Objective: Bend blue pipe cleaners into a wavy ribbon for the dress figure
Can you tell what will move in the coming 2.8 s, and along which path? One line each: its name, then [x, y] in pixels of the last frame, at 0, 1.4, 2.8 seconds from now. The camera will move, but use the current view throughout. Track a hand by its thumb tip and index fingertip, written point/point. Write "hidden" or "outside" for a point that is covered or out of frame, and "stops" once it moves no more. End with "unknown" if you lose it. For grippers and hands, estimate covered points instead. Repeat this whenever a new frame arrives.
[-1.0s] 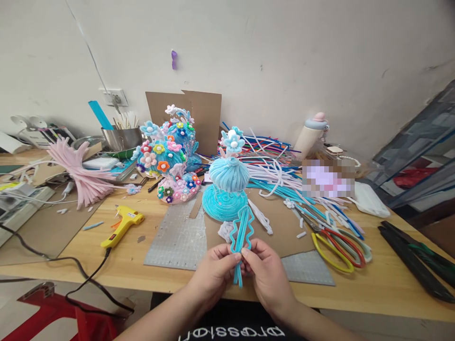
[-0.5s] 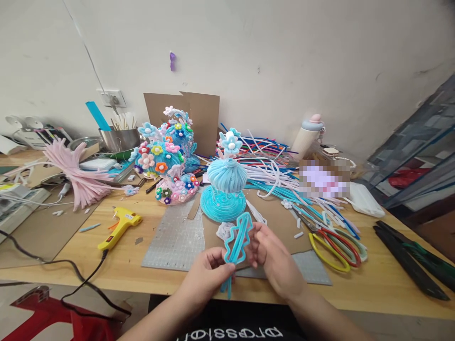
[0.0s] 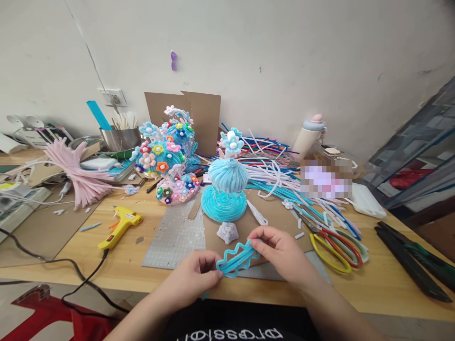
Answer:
wavy blue pipe cleaner bundle: [233, 261] [233, 246] [226, 259]
left hand: [224, 276]/[223, 281] [233, 265]/[228, 267] [240, 275]/[236, 276]
right hand: [250, 240]/[249, 241] [268, 227]/[257, 236] [235, 257]/[239, 259]

